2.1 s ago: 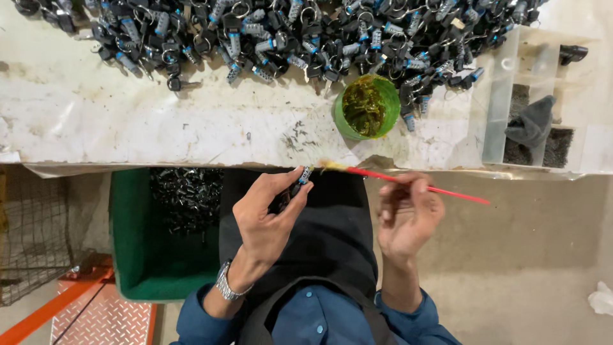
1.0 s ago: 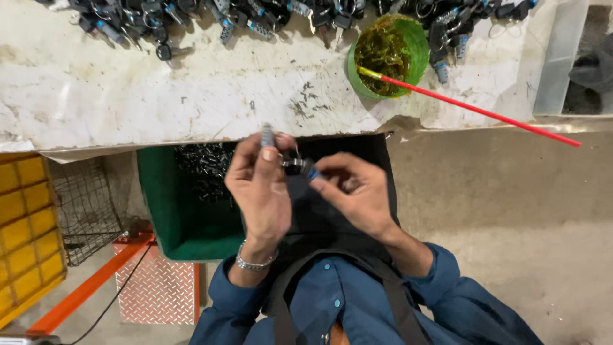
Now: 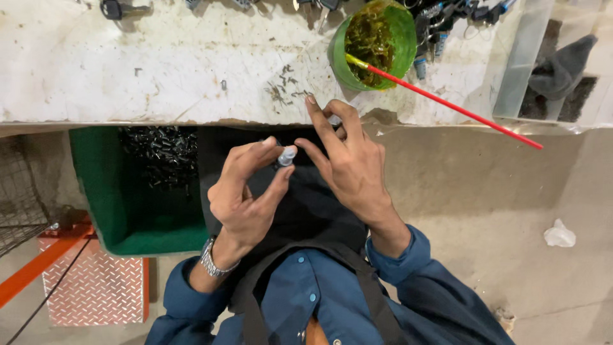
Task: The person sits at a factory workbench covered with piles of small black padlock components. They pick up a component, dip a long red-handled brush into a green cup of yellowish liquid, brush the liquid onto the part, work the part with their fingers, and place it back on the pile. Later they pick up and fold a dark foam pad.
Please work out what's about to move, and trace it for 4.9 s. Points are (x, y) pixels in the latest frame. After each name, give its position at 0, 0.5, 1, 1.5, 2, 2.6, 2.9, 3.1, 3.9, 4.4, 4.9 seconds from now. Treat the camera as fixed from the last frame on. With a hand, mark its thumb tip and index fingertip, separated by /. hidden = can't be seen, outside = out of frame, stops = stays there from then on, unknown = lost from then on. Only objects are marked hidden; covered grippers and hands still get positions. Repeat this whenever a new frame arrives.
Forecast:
red-handled brush: (443, 102) (443, 102) (443, 102) (443, 102) (459, 104) (403, 130) (396, 127) (466, 107) (444, 86) stops
grey and blue lock cylinder with keys: (285, 158) (283, 142) (302, 146) (299, 142) (298, 133) (298, 126) (294, 131) (242, 139) hidden hidden hidden
grey and blue lock cylinder with keys: hidden hidden hidden hidden hidden hidden hidden hidden (156, 40) (187, 73) (250, 118)
left hand: (288, 166)/(269, 142) (290, 152)/(275, 128) (302, 156)/(293, 137) (301, 150)/(292, 130) (300, 143)/(290, 118) (302, 138)/(289, 114) (299, 144)/(286, 121) (246, 144)/(227, 128) (181, 65)/(154, 69) (200, 79)/(174, 65) (249, 123)/(248, 100)
right hand: (300, 144)/(307, 101) (308, 130)/(313, 108) (316, 144)/(322, 136) (392, 99)/(395, 93) (474, 93)/(458, 84) (436, 129)/(415, 128) (428, 127)/(409, 123) (494, 124)/(472, 108) (292, 127)/(300, 81) (308, 106)/(310, 98) (311, 96)/(311, 87)

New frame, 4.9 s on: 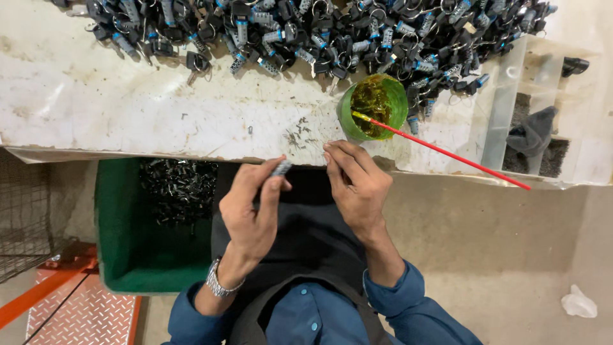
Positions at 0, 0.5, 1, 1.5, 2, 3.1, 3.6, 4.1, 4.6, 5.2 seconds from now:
red-handled brush: (441, 150) (441, 150) (441, 150) (442, 174) (409, 196) (436, 164) stops
grey and blue lock cylinder with keys: (280, 171) (319, 187) (322, 189) (321, 176) (322, 179) hidden hidden hidden hidden hidden
grey and blue lock cylinder with keys: hidden hidden hidden hidden hidden (215, 98) (210, 132) hidden hidden hidden
left hand: (278, 175)/(280, 156) (322, 197)/(314, 177) (321, 197)/(316, 179) (321, 185)/(313, 166) (324, 188)/(315, 169) (227, 97)/(214, 78) (216, 126)/(214, 106) outside (186, 41)/(159, 6) outside
right hand: (330, 155)/(331, 148) (334, 184)/(336, 177) (353, 175)/(357, 171) (465, 177)/(445, 170) (425, 201)/(415, 190) (331, 182)/(339, 159) (339, 177)/(339, 174) (325, 184)/(326, 179) (323, 177)/(324, 170) (330, 171)/(331, 165)

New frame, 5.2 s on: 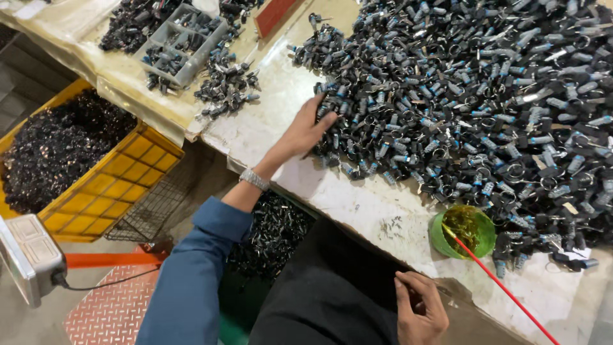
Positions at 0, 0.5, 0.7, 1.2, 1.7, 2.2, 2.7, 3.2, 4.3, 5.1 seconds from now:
red-handled brush: (502, 286) (502, 286) (502, 286) (502, 286) (502, 286) (502, 286) (502, 286) (502, 286) (502, 286) (483, 314)
grey and blue lock cylinder with keys: hidden hidden hidden hidden hidden (358, 172) (376, 238) (405, 280) (393, 292) (400, 260)
left hand: (337, 112)/(324, 90) (358, 181)/(361, 159) (359, 177)/(359, 163) (345, 167)/(341, 160) (347, 176)/(346, 165) (351, 180)/(354, 167) (378, 249)/(379, 230) (396, 298)/(403, 269) (389, 296)/(394, 280) (396, 270)/(399, 251)
right hand: (399, 279)/(402, 274) (397, 280)/(398, 272) (396, 283)/(399, 276) (396, 280)/(397, 273) (399, 279)/(403, 271) (400, 282)/(405, 274) (412, 282)/(415, 275) (418, 282)/(424, 278) (398, 300)/(407, 299) outside/(498, 328)

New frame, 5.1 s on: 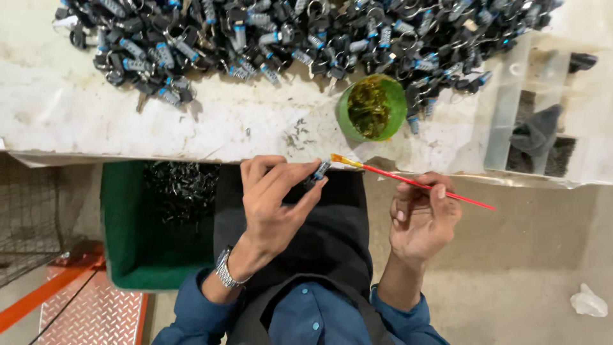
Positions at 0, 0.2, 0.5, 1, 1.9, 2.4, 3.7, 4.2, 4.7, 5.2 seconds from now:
red-handled brush: (413, 183) (406, 188) (404, 187) (430, 150) (430, 150) (430, 150) (397, 181) (433, 151) stops
grey and blue lock cylinder with keys: hidden hidden hidden hidden (316, 186) (323, 198) (310, 177) hidden hidden hidden
grey and blue lock cylinder with keys: hidden hidden hidden hidden hidden hidden hidden hidden (256, 152) outside
left hand: (319, 182)/(314, 164) (315, 184)/(308, 163) (314, 185)/(307, 166) (243, 134)/(241, 117) (317, 195)/(310, 174) (325, 207)/(318, 191) (312, 185)/(303, 165) (262, 140)/(262, 127) (267, 157)/(254, 143) (18, 78)/outside
right hand: (447, 189)/(425, 181) (443, 192)/(422, 185) (441, 191)/(420, 186) (382, 161)/(377, 156) (342, 191)/(343, 184) (336, 197)/(341, 192) (434, 185)/(411, 180) (395, 155)/(394, 142) (305, 178)/(311, 145) (319, 155)/(318, 146)

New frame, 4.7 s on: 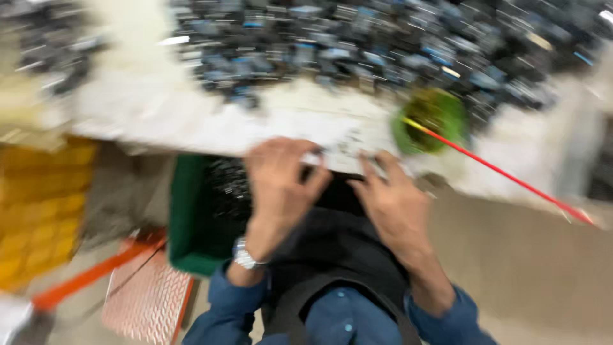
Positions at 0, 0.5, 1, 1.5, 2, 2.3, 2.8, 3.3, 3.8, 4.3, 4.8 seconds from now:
grey and blue lock cylinder with keys: (312, 156) (116, 69) hidden hidden hidden hidden hidden hidden hidden hidden hidden
grey and blue lock cylinder with keys: hidden hidden hidden (239, 103) (349, 176) (353, 189) (359, 202) (344, 151) (368, 195) (371, 203) (365, 199)
left hand: (321, 161)/(312, 148) (142, 83)/(98, 68) (270, 133)/(264, 123) (242, 109)/(233, 95) (351, 184)/(348, 167) (369, 196)/(368, 183) (367, 202)/(365, 191) (345, 165)/(343, 141) (358, 209)/(355, 195) (361, 201)/(372, 207) (358, 194)/(368, 200)
right hand: (355, 186)/(364, 154) (371, 164)/(371, 156) (374, 163)/(377, 159) (384, 167)/(386, 158) (383, 179)/(385, 171) (381, 193)/(384, 185) (375, 202)/(376, 198) (387, 193)/(388, 189) (389, 205)/(391, 201) (384, 207)/(393, 204) (391, 204)/(401, 200)

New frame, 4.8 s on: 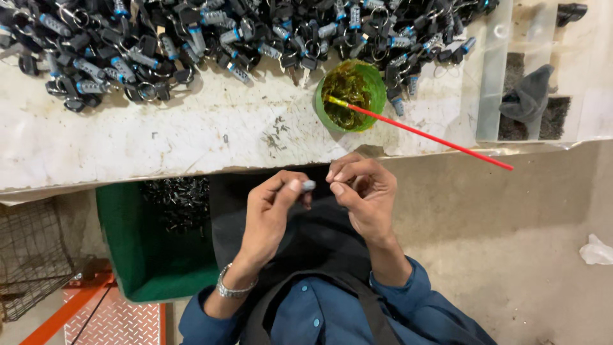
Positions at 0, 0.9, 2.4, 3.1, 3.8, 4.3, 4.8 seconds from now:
red-handled brush: (420, 133) (420, 133) (448, 150) (393, 172) (417, 131) stops
grey and blue lock cylinder with keys: (306, 186) (310, 192) (288, 175) (297, 176) hidden hidden hidden
grey and blue lock cylinder with keys: hidden hidden hidden hidden (217, 70) (196, 134) (306, 181)
left hand: (298, 183)/(310, 187) (304, 189)/(304, 184) (293, 182)/(282, 163) (304, 186)/(290, 166) (225, 94)/(236, 63) (209, 136)/(187, 128) (308, 189)/(298, 173)
right hand: (334, 185)/(342, 179) (315, 191)/(322, 188) (463, 150)/(444, 141) (426, 171)/(408, 167) (324, 164)/(325, 155) (302, 170)/(303, 144) (321, 181)/(324, 174)

